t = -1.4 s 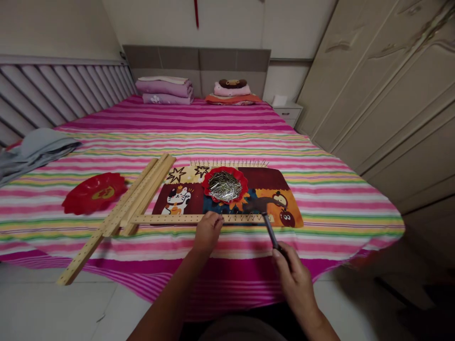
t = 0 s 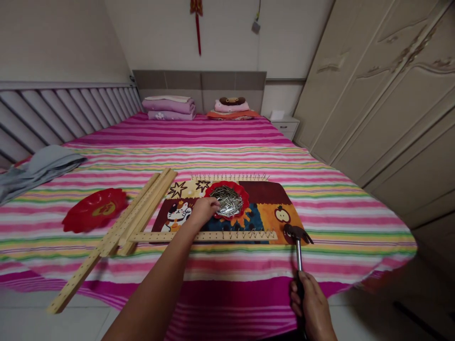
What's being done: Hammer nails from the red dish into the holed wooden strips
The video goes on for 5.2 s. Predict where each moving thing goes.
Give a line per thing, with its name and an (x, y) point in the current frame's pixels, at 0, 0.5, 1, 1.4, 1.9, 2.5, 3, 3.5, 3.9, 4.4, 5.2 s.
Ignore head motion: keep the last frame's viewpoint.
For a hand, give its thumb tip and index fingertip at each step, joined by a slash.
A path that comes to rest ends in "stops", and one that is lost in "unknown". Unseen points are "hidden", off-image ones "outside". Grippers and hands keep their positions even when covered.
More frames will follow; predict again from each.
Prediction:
claw hammer: (299, 260) (299, 261) (300, 261) (299, 261) (271, 247) (305, 270) (301, 265) (300, 265) (299, 264) (300, 266) (300, 269)
metal nail: (219, 204) (213, 227) (215, 230) (216, 232) (216, 233) hidden hidden hidden hidden hidden hidden
metal nail: hidden hidden hidden hidden hidden hidden hidden hidden hidden (197, 212) (186, 284)
left hand: (218, 208)/(220, 208) (215, 228)/(213, 229) (216, 230)/(216, 231) (215, 231)/(217, 233) (215, 231)/(217, 236) (210, 216)/(213, 214) (213, 205)/(214, 207) (211, 205)/(212, 206) (214, 205)/(216, 207) (197, 210)/(194, 212) (178, 292)/(183, 289)
right hand: (299, 269)/(297, 278) (298, 270)/(297, 277) (300, 270)/(298, 278) (299, 270)/(298, 278) (274, 270)/(271, 263) (304, 280)/(301, 286) (302, 275)/(295, 280) (300, 275)/(295, 279) stops

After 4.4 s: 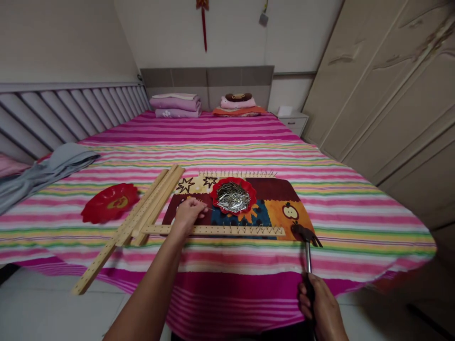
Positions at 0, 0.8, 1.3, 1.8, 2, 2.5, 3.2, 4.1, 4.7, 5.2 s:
claw hammer: (309, 262) (309, 265) (309, 265) (309, 264) (310, 264) (310, 265) (314, 267) (321, 272) stops
holed wooden strip: (213, 230) (213, 230) (213, 230) (213, 230) (213, 230) (213, 230) (215, 230) (240, 227) stops
metal nail: (205, 207) (195, 276) (209, 240) (223, 229) (223, 229) (224, 229) hidden hidden hidden hidden
left hand: (206, 204)/(202, 207) (188, 283)/(192, 280) (210, 242)/(209, 243) (223, 228)/(223, 228) (223, 229)/(224, 229) (222, 232)/(224, 232) (210, 234)/(214, 226) (243, 231)/(245, 225) (232, 206)/(234, 207) (231, 201)/(233, 203)
right hand: (307, 271)/(304, 277) (307, 272)/(305, 276) (307, 272)/(304, 276) (307, 271)/(305, 275) (307, 271)/(306, 276) (307, 271)/(305, 275) (312, 272)/(308, 276) (319, 272)/(315, 276) stops

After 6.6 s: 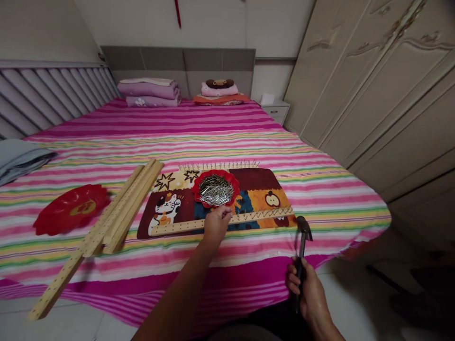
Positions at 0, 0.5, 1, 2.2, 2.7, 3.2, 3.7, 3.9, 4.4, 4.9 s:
claw hammer: (301, 252) (270, 237) (294, 254) (290, 251) (290, 252) (290, 254) (291, 255) (278, 240) (293, 250) (291, 249)
metal nail: hidden hidden hidden (212, 192) (221, 213) (229, 215) (231, 216) (231, 216) (231, 217) hidden
left hand: (230, 214)/(233, 213) (231, 216)/(233, 216) (230, 219)/(233, 215) (214, 193)/(214, 191) (223, 216)/(223, 212) (230, 217)/(231, 217) (231, 219)/(234, 221) (231, 219)/(234, 222) (228, 220)/(232, 218) (217, 200)/(220, 201)
right hand: (298, 255)/(296, 259) (274, 256)/(273, 248) (292, 264)/(287, 269) (290, 260)/(285, 265) (290, 260)/(285, 263) (290, 260)/(285, 264) (290, 263)/(286, 267) (280, 258)/(279, 251) (291, 262)/(288, 265) (292, 261)/(285, 264)

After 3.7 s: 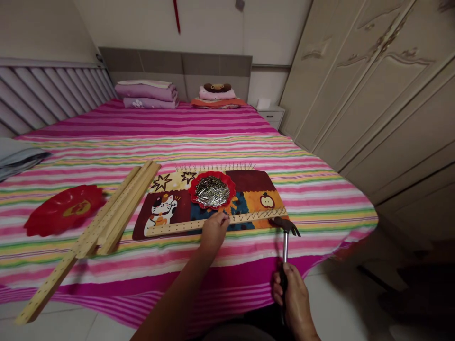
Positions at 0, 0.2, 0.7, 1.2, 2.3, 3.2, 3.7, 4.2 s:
claw hammer: (285, 254) (272, 240) (286, 249) (285, 249) (284, 249) (285, 250) (253, 225) (288, 253)
metal nail: hidden hidden hidden hidden (209, 196) (221, 215) (222, 217) hidden
left hand: (227, 219)/(230, 221) (227, 220)/(231, 222) (224, 221)/(228, 218) (214, 200)/(217, 202) (210, 197)/(210, 198) (221, 217)/(223, 218) (220, 218)/(223, 220) (211, 209)/(215, 208)
right hand: (284, 261)/(280, 266) (274, 257)/(273, 251) (285, 261)/(282, 264) (286, 259)/(279, 263) (283, 258)/(279, 263) (285, 258)/(280, 262) (261, 244)/(260, 235) (286, 263)/(282, 267)

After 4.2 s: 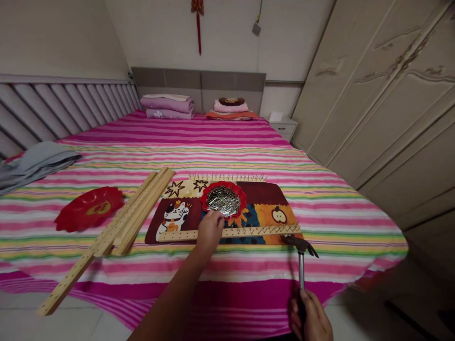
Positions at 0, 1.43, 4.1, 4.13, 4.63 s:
claw hammer: (301, 275) (297, 267) stops
metal nail: hidden hidden (215, 204) (217, 206) (215, 222)
left hand: (222, 220)/(226, 218) (223, 216)/(221, 212) (219, 205)/(216, 205) (219, 206)/(217, 206) (216, 225)/(215, 220)

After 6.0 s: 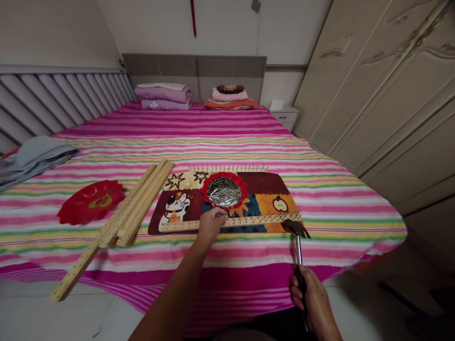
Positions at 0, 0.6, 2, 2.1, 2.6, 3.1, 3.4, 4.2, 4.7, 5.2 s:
claw hammer: (299, 255) (279, 244) (297, 254) (300, 255) (300, 257) (301, 257) (301, 258) (292, 258) stops
left hand: (229, 216)/(228, 215) (227, 219)/(230, 221) (222, 202)/(224, 204) (221, 198)/(224, 200) (224, 218)/(222, 217) (227, 219)/(228, 220) (227, 221)/(229, 222) (226, 225)/(229, 222) (217, 201)/(219, 203) (213, 189)/(212, 191)
right hand: (298, 264)/(295, 269) (282, 263)/(281, 256) unknown

